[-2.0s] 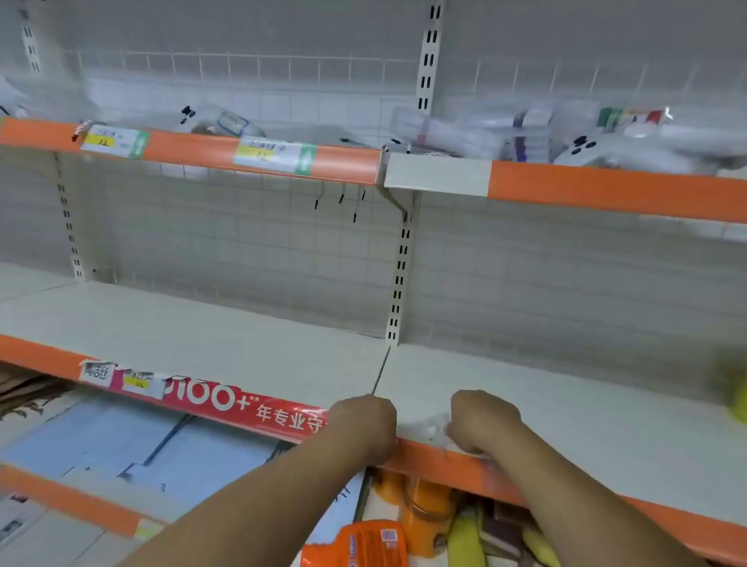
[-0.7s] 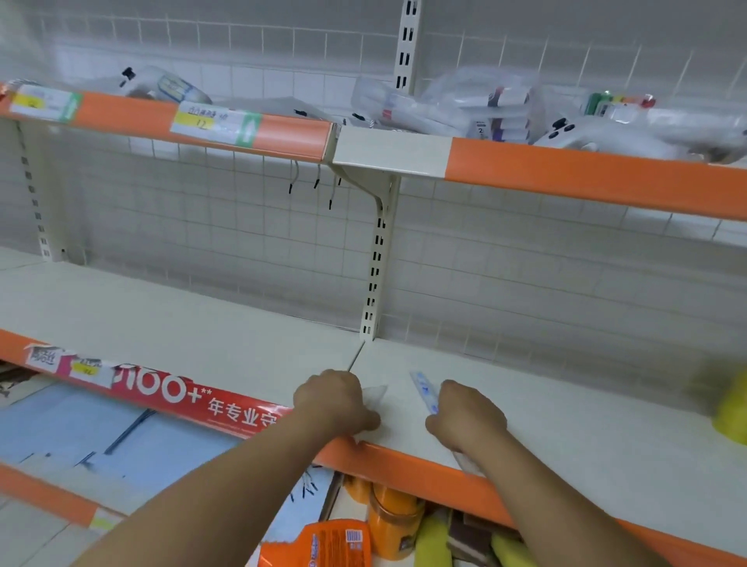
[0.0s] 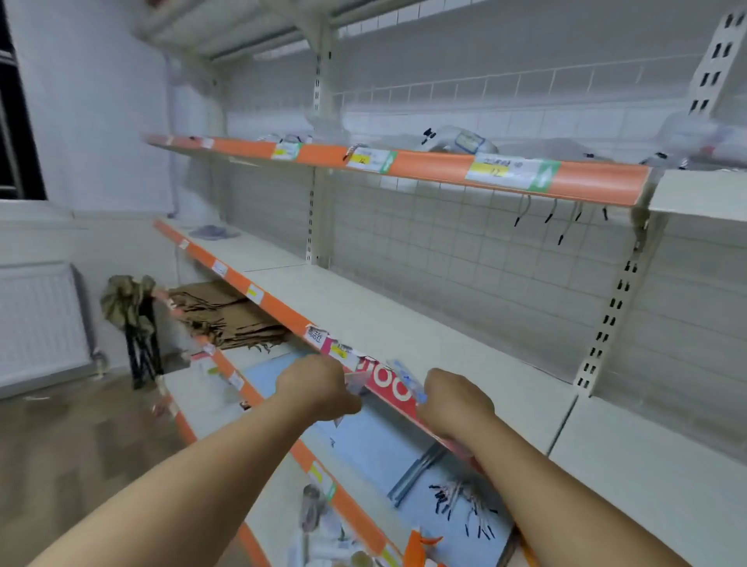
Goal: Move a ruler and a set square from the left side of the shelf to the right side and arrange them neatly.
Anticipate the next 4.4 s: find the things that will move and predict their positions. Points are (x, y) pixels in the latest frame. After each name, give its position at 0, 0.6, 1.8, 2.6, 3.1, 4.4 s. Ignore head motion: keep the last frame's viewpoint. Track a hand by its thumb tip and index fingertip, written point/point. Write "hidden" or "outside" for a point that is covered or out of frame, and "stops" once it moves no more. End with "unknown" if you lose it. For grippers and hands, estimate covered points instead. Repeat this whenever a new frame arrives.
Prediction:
blue patterned ruler: (409, 382) (238, 323) (185, 251) (165, 231) (185, 223) (217, 224)
clear set square: (355, 381) (193, 323) (158, 254) (135, 231) (160, 218) hidden
left hand: (353, 394)/(332, 390) (191, 333)/(159, 328) (160, 260)/(142, 259) (139, 236)/(121, 232) (162, 220)/(152, 219) (200, 226)/(205, 226)
right hand: (425, 400)/(428, 395) (261, 337)/(255, 334) (194, 259)/(197, 253) (169, 235)/(174, 234) (191, 227)/(189, 226) (210, 228)/(218, 229)

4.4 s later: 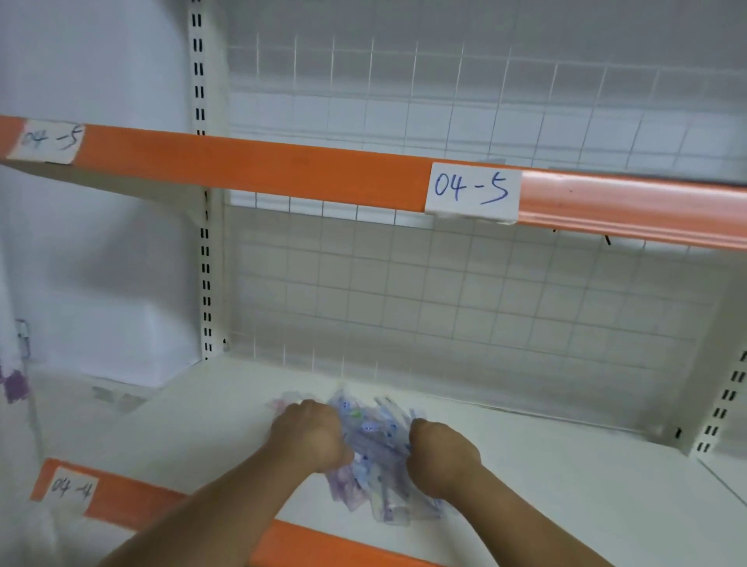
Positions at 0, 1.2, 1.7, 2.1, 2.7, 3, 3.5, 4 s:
blue patterned ruler: (414, 423) (427, 451) (398, 455) (392, 452) (398, 468) (394, 467) (409, 442) (520, 484)
clear set square: hidden hidden hidden (312, 498) (304, 495) (298, 496) (332, 454) (415, 485)
left hand: (345, 446)/(329, 429) (248, 458)/(246, 452) (304, 439)/(302, 428) (348, 461)/(345, 414) (321, 494)/(306, 444) (315, 494)/(306, 449) (327, 472)/(334, 427) (407, 499)/(416, 450)
right hand: (413, 451)/(415, 436) (431, 454)/(447, 466) (445, 483)/(443, 481) (444, 468)/(437, 443) (443, 476)/(433, 455) (438, 479)/(424, 450) (470, 464)/(457, 437) (571, 512)/(555, 479)

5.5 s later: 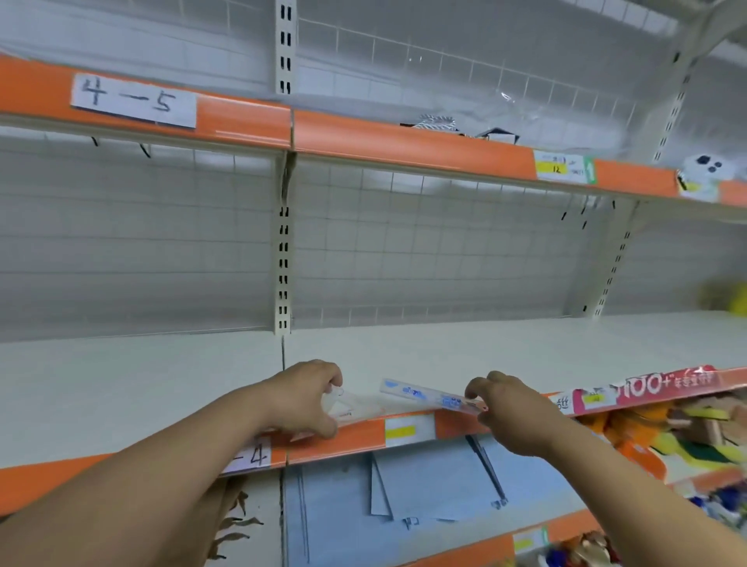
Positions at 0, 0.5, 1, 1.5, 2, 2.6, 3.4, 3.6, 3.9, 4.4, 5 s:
blue patterned ruler: (431, 397) (464, 353) (475, 342) (515, 351) (548, 368) (545, 373) (545, 367) (542, 369) (529, 357) (486, 333) (475, 334)
clear set square: (348, 407) (398, 365) (416, 351) (469, 357) (485, 379) (480, 382) stops
left hand: (337, 426)/(344, 383) (390, 375)/(391, 345) (410, 361)/(407, 337) (464, 366)/(453, 345) (483, 389)/(470, 365) (447, 396)/(422, 364) stops
right hand: (478, 408)/(462, 389) (503, 359)/(490, 345) (506, 344)/(494, 333) (542, 348)/(526, 345) (567, 370)/(567, 364) (565, 373)/(565, 367) (567, 369)/(577, 368) (566, 367)/(563, 368) (554, 359)/(539, 356) (507, 334)/(495, 330) (494, 332)/(484, 333)

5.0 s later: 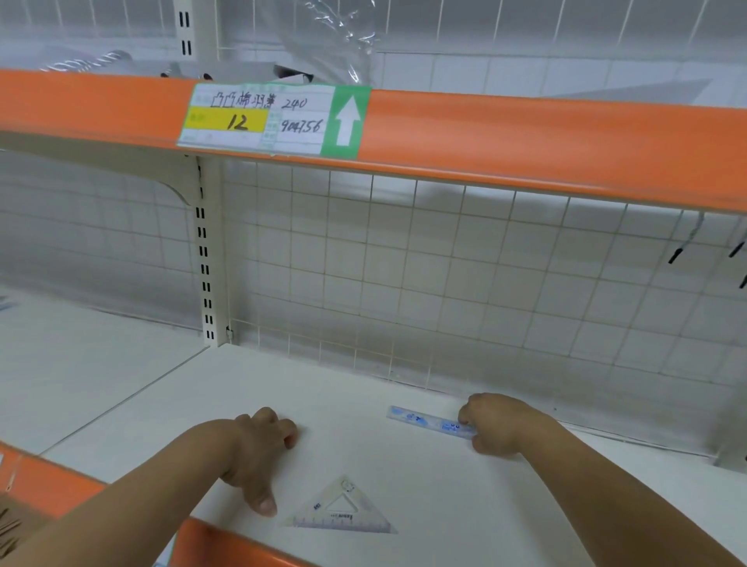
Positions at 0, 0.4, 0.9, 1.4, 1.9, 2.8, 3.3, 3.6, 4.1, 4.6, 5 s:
blue patterned ruler: (434, 423) (432, 423) (452, 428) stops
clear set square: (342, 509) (342, 509) (342, 509) (323, 508) (330, 504) (347, 468) (322, 414) (319, 405) (324, 405) (323, 405) (311, 407)
left hand: (270, 505)/(291, 441) (268, 509)/(289, 444) (268, 508)/(288, 442) (272, 505)/(289, 437) (269, 506)/(285, 441) (273, 505)/(289, 438) (254, 510)/(269, 438) (253, 510)/(270, 439) (250, 510)/(270, 438) (271, 445)/(255, 427) (240, 428)/(225, 426)
right hand: (475, 432)/(466, 426) (477, 433)/(474, 436) (383, 461)/(379, 438) (338, 516)/(343, 502) (352, 503)/(355, 499) (363, 482)/(370, 466) (331, 416)/(335, 415) (329, 407)/(333, 402) (332, 404)/(335, 401) (334, 408)/(336, 415) (297, 425)/(310, 429)

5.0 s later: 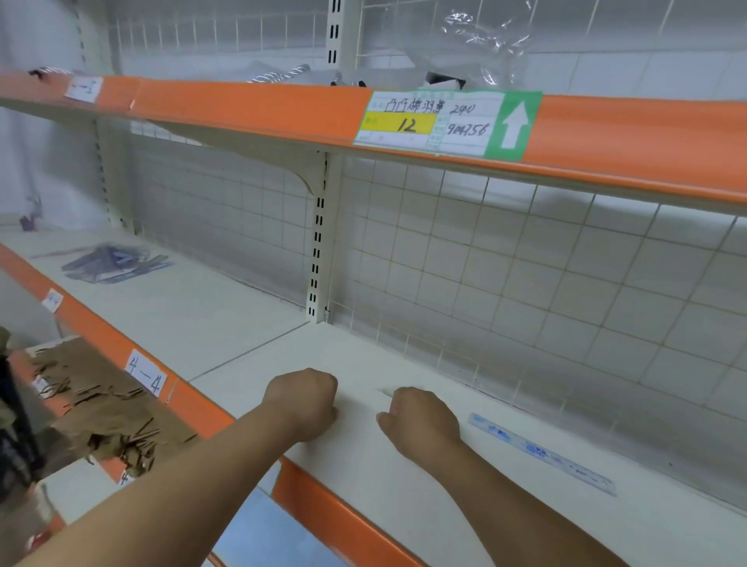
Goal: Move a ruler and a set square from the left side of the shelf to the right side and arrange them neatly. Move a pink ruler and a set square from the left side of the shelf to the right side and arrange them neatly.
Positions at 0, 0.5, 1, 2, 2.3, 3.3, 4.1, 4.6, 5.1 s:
pink ruler: (62, 253) (62, 253) (62, 253) (62, 253) (62, 253) (62, 253) (64, 241) (62, 242) (59, 238)
clear purple-tinted set square: hidden hidden hidden hidden hidden (88, 266) (88, 282) stops
left hand: (335, 397)/(323, 394) (205, 373)/(194, 372) (34, 334)/(2, 336) (51, 264)/(48, 263) (63, 247)/(71, 248) (85, 238)/(101, 241) (57, 251)/(66, 248) (51, 252)/(56, 250) (41, 247)/(49, 244)
right hand: (383, 408)/(395, 414) (245, 378)/(262, 383) (68, 336)/(85, 342) (76, 265)/(96, 270) (95, 253)/(102, 257) (81, 264)/(91, 262) (79, 280)/(105, 272) (89, 274)/(112, 268) (83, 282)/(115, 275)

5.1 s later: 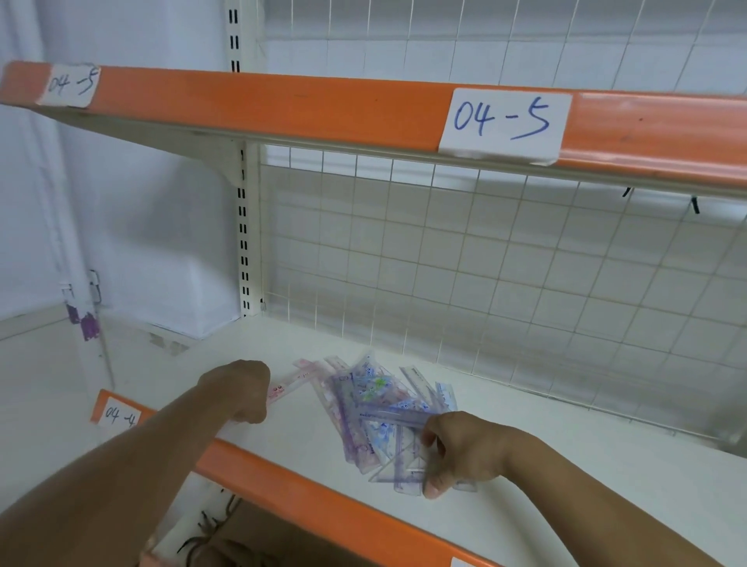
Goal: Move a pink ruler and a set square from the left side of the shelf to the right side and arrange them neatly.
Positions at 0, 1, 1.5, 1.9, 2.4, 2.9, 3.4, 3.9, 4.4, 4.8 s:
pink ruler: (284, 386) outside outside hidden hidden hidden outside hidden hidden hidden
clear purple-tinted set square: (403, 468) (526, 549) outside outside outside outside outside outside outside outside
left hand: (250, 409)/(251, 394) (346, 493)/(349, 471) outside outside outside outside outside outside outside outside
right hand: (424, 492)/(425, 444) outside/(546, 505) outside outside unknown

